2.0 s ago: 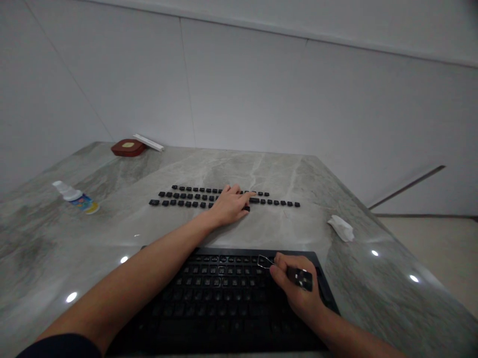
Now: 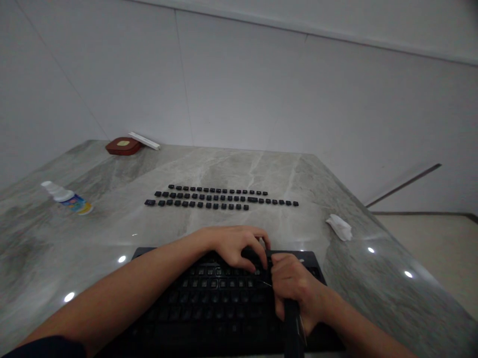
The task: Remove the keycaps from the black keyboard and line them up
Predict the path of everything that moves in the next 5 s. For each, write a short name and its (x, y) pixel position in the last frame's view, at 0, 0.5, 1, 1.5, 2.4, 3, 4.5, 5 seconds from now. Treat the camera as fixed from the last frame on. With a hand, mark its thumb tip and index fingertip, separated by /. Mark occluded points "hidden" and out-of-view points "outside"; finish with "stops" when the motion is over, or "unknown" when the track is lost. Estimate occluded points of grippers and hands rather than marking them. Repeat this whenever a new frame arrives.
black wire keycap puller: (291, 318) (282, 330) (281, 312) (278, 310) (277, 306) (281, 296) (289, 299) (289, 304)
left hand: (257, 273)/(265, 270) (256, 290)/(257, 285) (256, 281)/(258, 278) (257, 280)/(257, 277) (254, 277)/(259, 280) (261, 279)/(262, 282) (267, 293)/(262, 301) (265, 293)/(262, 304)
right hand: (278, 307)/(294, 306) (272, 319)/(281, 319) (276, 300)/(281, 305) (277, 300)/(279, 304) (276, 305)/(279, 308) (270, 289)/(272, 297) (275, 293)/(275, 300) (273, 293)/(273, 305)

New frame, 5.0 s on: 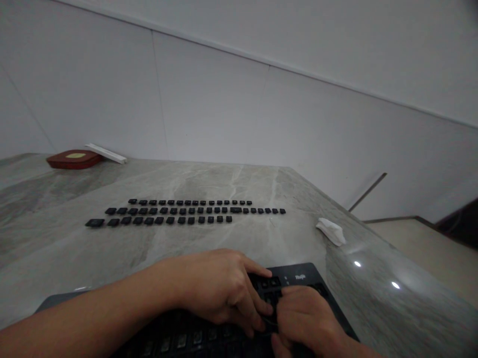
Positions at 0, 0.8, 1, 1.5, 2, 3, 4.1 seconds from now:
black wire keycap puller: (299, 350) (318, 317) (317, 305) (346, 294) (340, 297) (331, 309) (331, 313)
wider black keycap: hidden (266, 312) (265, 296) (275, 278) (235, 240) (242, 224) (241, 220)
left hand: (262, 338)/outside (248, 290)/(270, 319) (234, 286)/(271, 312) (260, 296)/(277, 284) (231, 242)/(232, 242) (239, 230)/(249, 217) (240, 232)/(242, 231)
right hand: (274, 336)/outside (286, 302)/(301, 326) (277, 292)/(309, 319) (293, 274)/(318, 309) (291, 275)/(317, 311) (285, 282)/(316, 318) (284, 285)/(315, 318)

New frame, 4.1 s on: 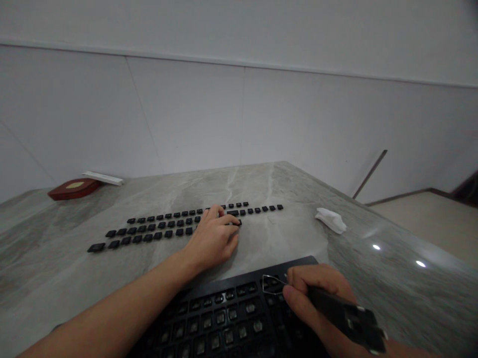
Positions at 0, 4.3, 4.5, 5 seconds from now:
black keyboard: (208, 329) outside outside outside
black wire keycap puller: (329, 306) (368, 301) (341, 281) (343, 285)
right hand: (281, 284)/(315, 314) (357, 306)/(366, 333) (327, 287)/(329, 302) (331, 293)/(336, 311)

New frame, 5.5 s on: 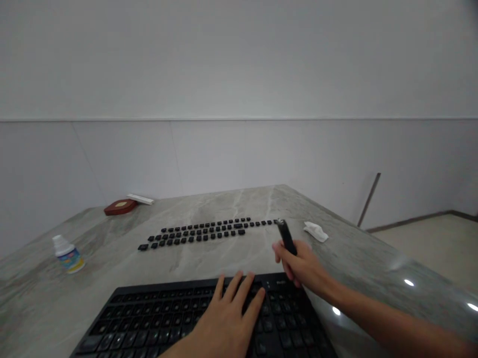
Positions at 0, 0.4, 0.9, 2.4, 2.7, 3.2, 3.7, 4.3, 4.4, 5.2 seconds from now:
black keyboard: (205, 323) (193, 310) stops
black wire keycap puller: (288, 242) (278, 261) (278, 313) (269, 309) (272, 294) (251, 262) (247, 255) (244, 253) (245, 255) (251, 270)
left hand: (256, 349)/(260, 289) (232, 285)/(240, 278) (229, 303)/(243, 293) (245, 297)/(244, 301) (244, 294)/(240, 299) (248, 279)/(240, 272) (244, 267)/(247, 261) (240, 266)/(243, 260) (241, 266)/(243, 263) (242, 274)/(252, 266)
right hand: (270, 244)/(277, 262) (252, 257)/(252, 276) (258, 302)/(266, 307) (253, 292)/(250, 295) (246, 285)/(240, 272) (244, 268)/(239, 264) (245, 260)/(240, 252) (241, 268)/(242, 256) (241, 273)/(245, 266) (243, 279)/(247, 293)

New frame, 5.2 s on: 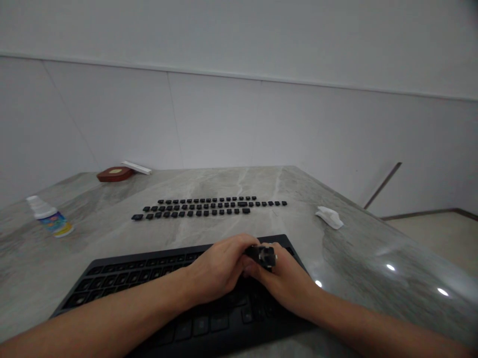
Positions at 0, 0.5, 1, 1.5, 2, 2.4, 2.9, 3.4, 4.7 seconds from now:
black wire keycap puller: (258, 255) (259, 254) (259, 248) (259, 249) (263, 257) (261, 255) (268, 274) (268, 281) (267, 285)
left hand: (247, 258)/(260, 251) (246, 256)/(258, 252) (248, 254)/(257, 248) (246, 255)/(256, 249) (246, 257)/(260, 251) (246, 254)/(258, 247) (247, 259)/(263, 253) (254, 267)/(259, 257) (252, 284)/(246, 281)
right hand: (247, 264)/(251, 278) (245, 262)/(253, 284) (245, 258)/(242, 274) (246, 259)/(240, 276) (248, 261)/(237, 265) (248, 258)/(238, 269) (248, 266)/(237, 276) (253, 265)/(246, 255) (235, 264)/(246, 288)

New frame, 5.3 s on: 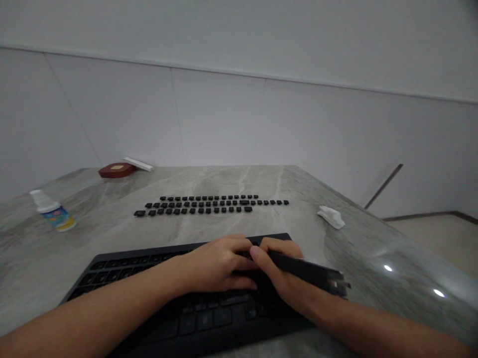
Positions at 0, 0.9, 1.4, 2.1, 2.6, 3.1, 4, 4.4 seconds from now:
black wire keycap puller: (299, 268) (291, 258) (300, 302) (287, 276) (303, 262) (294, 292) (284, 297) (282, 298)
left hand: (258, 286)/(262, 275) (251, 265)/(244, 274) (253, 285)/(258, 273) (255, 280)/(257, 280) (259, 290)/(262, 276) (252, 273)/(257, 277) (262, 283)/(260, 290) (259, 282)/(264, 283)
right hand: (251, 247)/(263, 273) (254, 247)/(263, 263) (264, 278)/(281, 285) (258, 269)/(278, 277) (268, 254)/(291, 266) (262, 271)/(275, 280) (262, 268)/(282, 280) (265, 260)/(286, 275)

